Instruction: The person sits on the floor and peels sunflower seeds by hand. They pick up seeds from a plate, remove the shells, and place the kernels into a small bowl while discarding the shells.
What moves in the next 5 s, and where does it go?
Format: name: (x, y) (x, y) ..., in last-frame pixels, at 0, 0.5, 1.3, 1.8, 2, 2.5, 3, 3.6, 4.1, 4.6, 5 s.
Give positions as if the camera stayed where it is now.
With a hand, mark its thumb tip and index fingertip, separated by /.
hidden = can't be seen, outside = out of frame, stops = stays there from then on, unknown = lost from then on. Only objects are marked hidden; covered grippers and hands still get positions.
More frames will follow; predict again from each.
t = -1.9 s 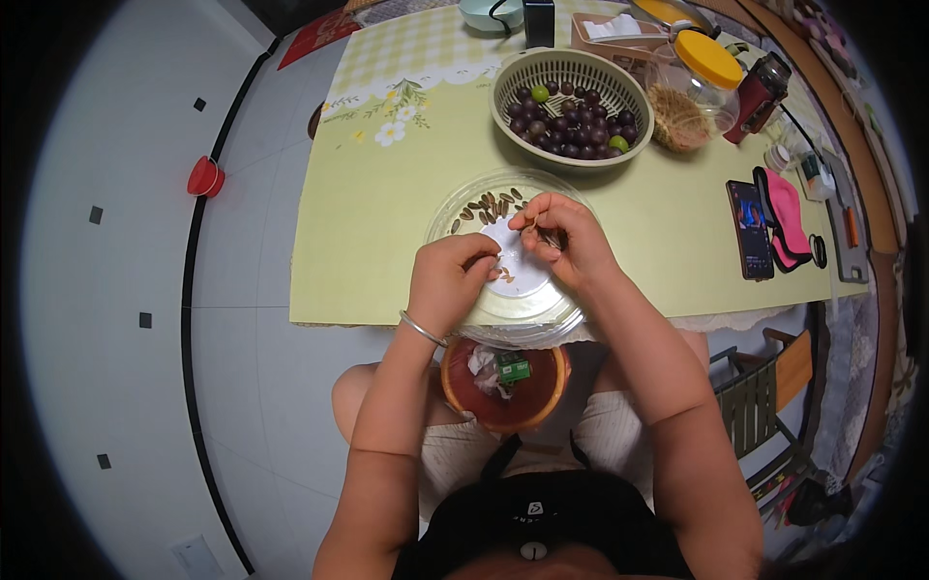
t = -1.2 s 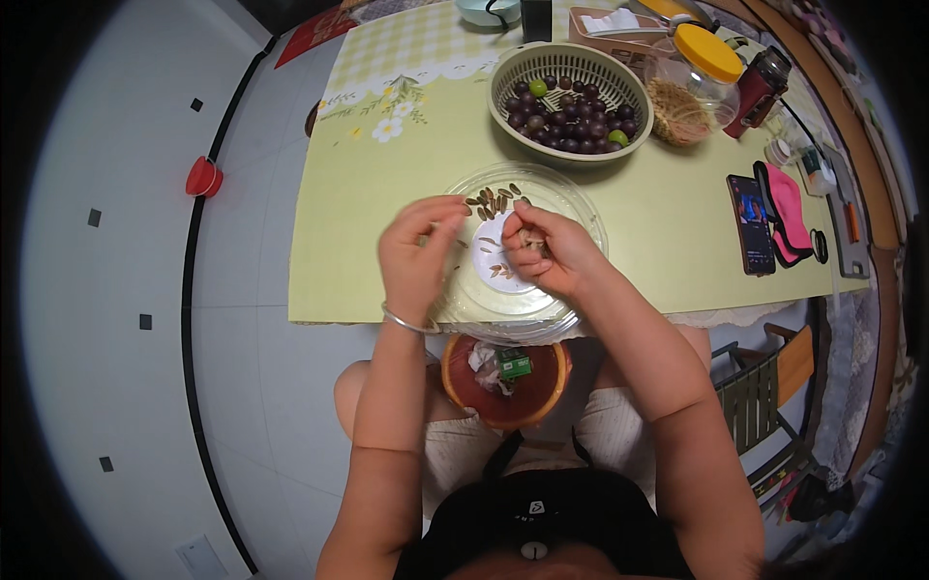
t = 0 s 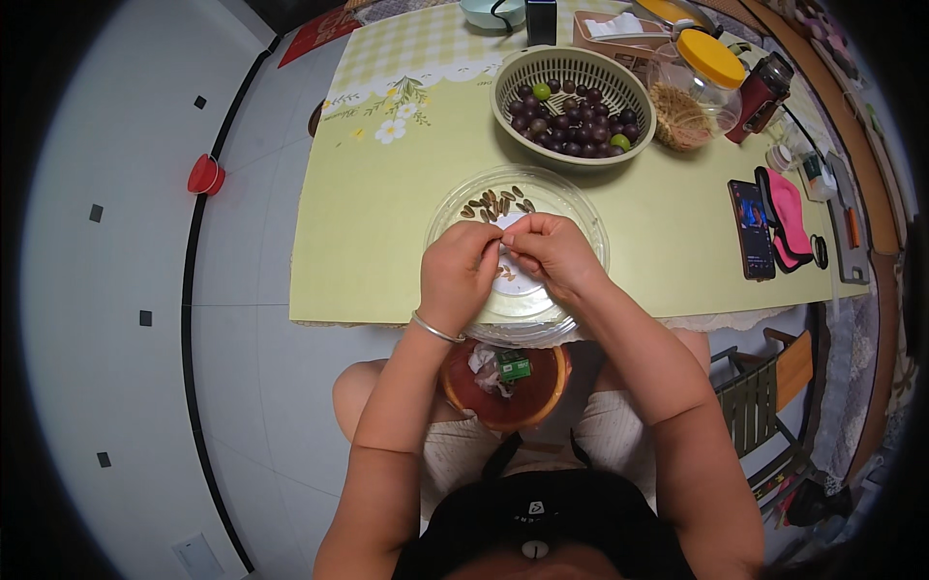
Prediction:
handful of sunflower seed shells: hidden hidden (554, 242) (528, 263) hidden hidden hidden hidden hidden hidden hidden
small pile of peeled kernels: (505, 273) (505, 273) (505, 273) (505, 273) (505, 273) hidden hidden (529, 266) (554, 246) (535, 261) (565, 254)
left hand: (496, 242)/(500, 228) (505, 255)/(504, 239) (496, 259)/(496, 247) (496, 255)/(496, 239) (487, 264)/(487, 250) (511, 278)/(509, 268) (506, 275)/(504, 272) (505, 259)/(510, 249) (489, 270)/(484, 269) (503, 252)/(504, 241) (507, 269)/(506, 264)
right hand: (507, 238)/(508, 241) (507, 243)/(510, 247) (539, 224)/(537, 224) (512, 226)/(501, 255) (493, 322)/(492, 334) (500, 415)/(500, 406) (488, 393)/(498, 393) (545, 223)/(515, 232) (564, 208)/(538, 216) (546, 217)/(514, 230) (573, 205)/(548, 203)

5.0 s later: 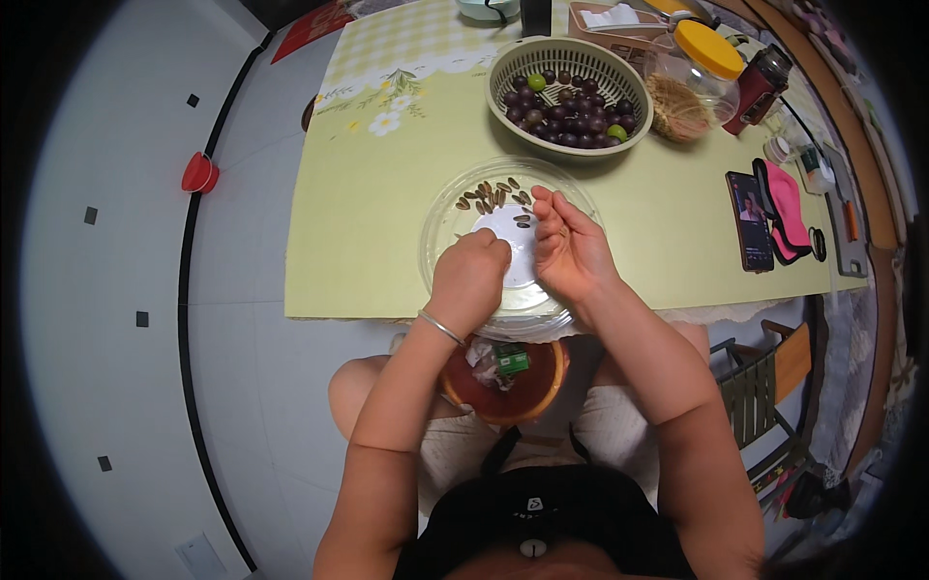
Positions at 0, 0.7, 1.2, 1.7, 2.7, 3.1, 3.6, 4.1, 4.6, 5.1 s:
small pile of peeled kernels: (560, 246) (582, 224) (572, 227) (546, 248) (528, 280) hidden hidden hidden hidden hidden
left hand: (502, 262)/(501, 257) (450, 225)/(459, 214) (475, 244)/(481, 237) (479, 234)/(477, 233) (433, 216)/(436, 207) (433, 221)/(437, 212) (472, 238)/(472, 228) (480, 246)/(482, 228) (476, 261)/(471, 252) (467, 261)/(473, 258)
right hand: (568, 196)/(542, 195) (579, 184)/(554, 165) (567, 201)/(540, 165) (536, 207)/(507, 195) (525, 217)/(474, 211) (553, 374)/(363, 444) (746, 525)/outside (583, 170)/(559, 164) (534, 200)/(532, 197) (532, 198)/(533, 198)

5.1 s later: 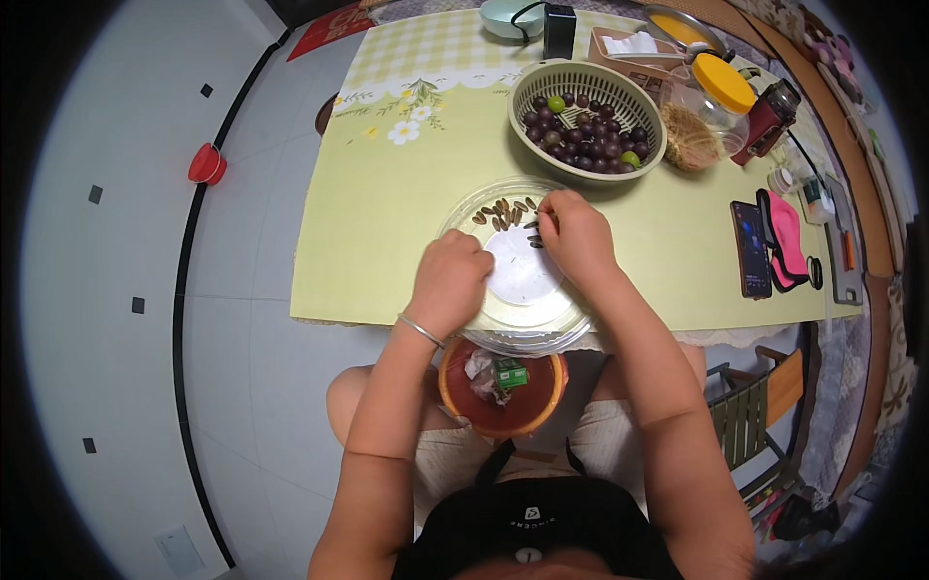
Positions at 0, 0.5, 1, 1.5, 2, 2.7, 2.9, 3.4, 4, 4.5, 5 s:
sunflower seed: hidden hidden hidden hidden hidden (534, 245) (534, 245) (534, 245) (533, 247) (510, 245) (516, 253)
left hand: (480, 274)/(486, 271) (509, 268)/(517, 252) (516, 270)/(518, 256) (517, 273)/(520, 258) (514, 270)/(513, 252) (513, 277)/(515, 262) (510, 277)/(509, 261) (498, 251)/(498, 240) (506, 257)/(503, 246) (498, 253)/(503, 239) (512, 264)/(515, 254)
right hand: (547, 217)/(548, 217) (522, 260)/(518, 248) (517, 262)/(517, 263) (517, 265)/(521, 268) (520, 258)/(525, 260) (554, 233)/(552, 234) (560, 231)/(556, 230) (554, 213)/(557, 223) (543, 228)/(547, 228) (511, 254)/(511, 258) (516, 259)/(517, 262)

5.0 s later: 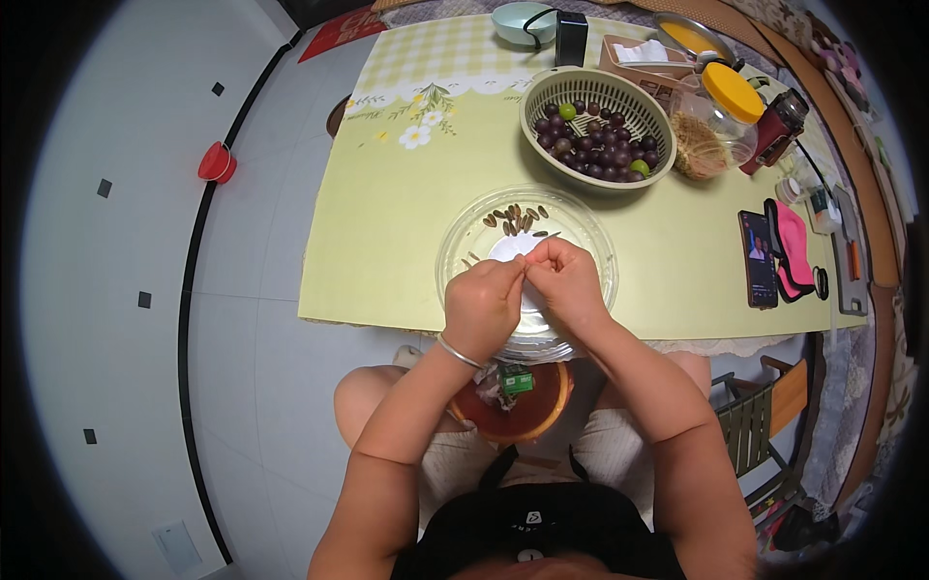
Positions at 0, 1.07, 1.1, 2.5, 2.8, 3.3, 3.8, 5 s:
sunflower seed: hidden (541, 255) (541, 255) (521, 255) (524, 259) (523, 263) (535, 258) (519, 263)
left hand: (520, 271)/(524, 261) (512, 285)/(511, 275) (513, 287)/(512, 276) (512, 259)/(512, 245) (518, 267)/(521, 257) stops
right hand: (524, 266)/(526, 269) (569, 234)/(562, 232) (570, 234)/(561, 232) (527, 261)/(527, 262) (526, 263)/(527, 266) (523, 267)/(531, 273) (542, 256)/(542, 256) (523, 265)/(520, 268)

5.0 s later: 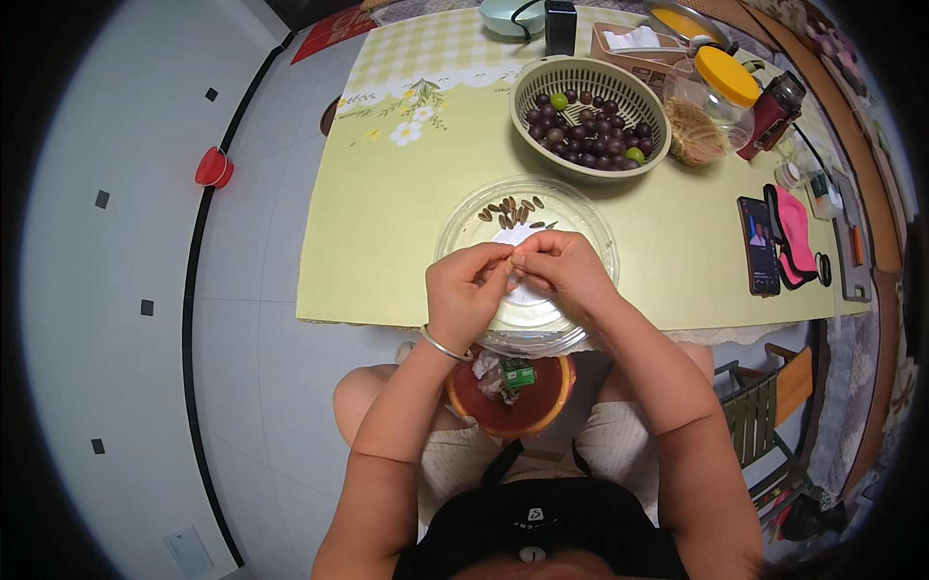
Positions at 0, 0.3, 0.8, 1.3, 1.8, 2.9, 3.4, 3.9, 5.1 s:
sunflower seed: (537, 225) (537, 225) (537, 225) (537, 225) (512, 238) (513, 257) (511, 254) hidden hidden
left hand: (507, 264)/(510, 252) (502, 263)/(508, 250) (507, 269)/(507, 262) (516, 276)/(512, 275) (504, 255)/(503, 241) (505, 267)/(506, 255) (503, 261)/(505, 248) (501, 258)/(501, 249) (506, 277)/(506, 270)
right hand: (518, 258)/(515, 261) (518, 260)/(515, 262) (533, 243)/(534, 244) (554, 210)/(552, 212) (525, 242)/(521, 242) (514, 257)/(517, 262) (514, 255)/(518, 257) (518, 249)/(522, 249) (557, 228)/(558, 229)

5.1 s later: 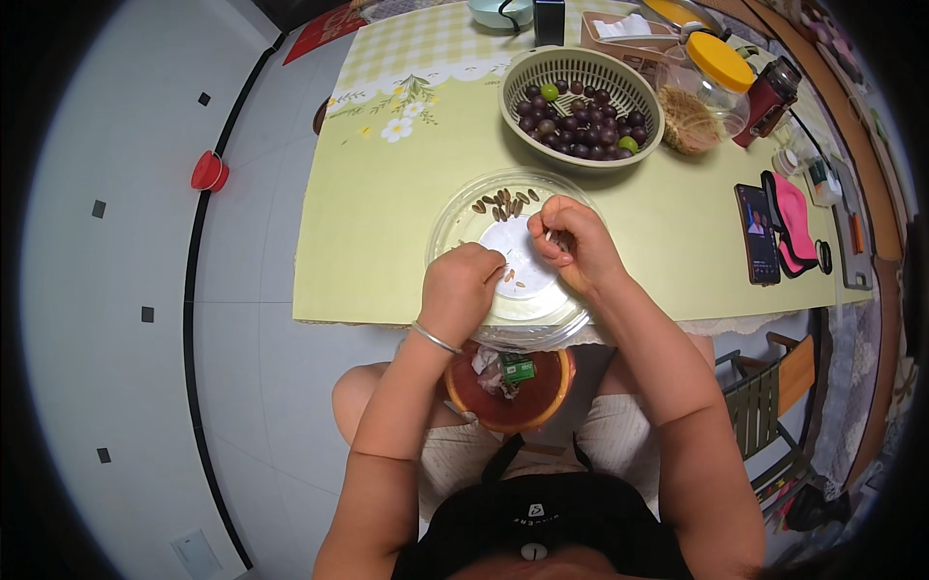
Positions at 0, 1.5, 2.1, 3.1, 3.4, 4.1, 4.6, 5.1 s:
left hand: (500, 271)/(500, 264) (502, 238)/(501, 219) (514, 254)/(516, 236) (512, 258)/(516, 239) (511, 256)/(516, 238) (512, 244)/(516, 225) (515, 256)/(520, 239) (515, 256)/(520, 242)
right hand: (550, 221)/(551, 222) (516, 235)/(515, 237) (516, 248)/(520, 249) (514, 249)/(523, 253) (513, 248)/(522, 252) (524, 238)/(522, 240) (516, 245)/(522, 250) (511, 244)/(524, 253)

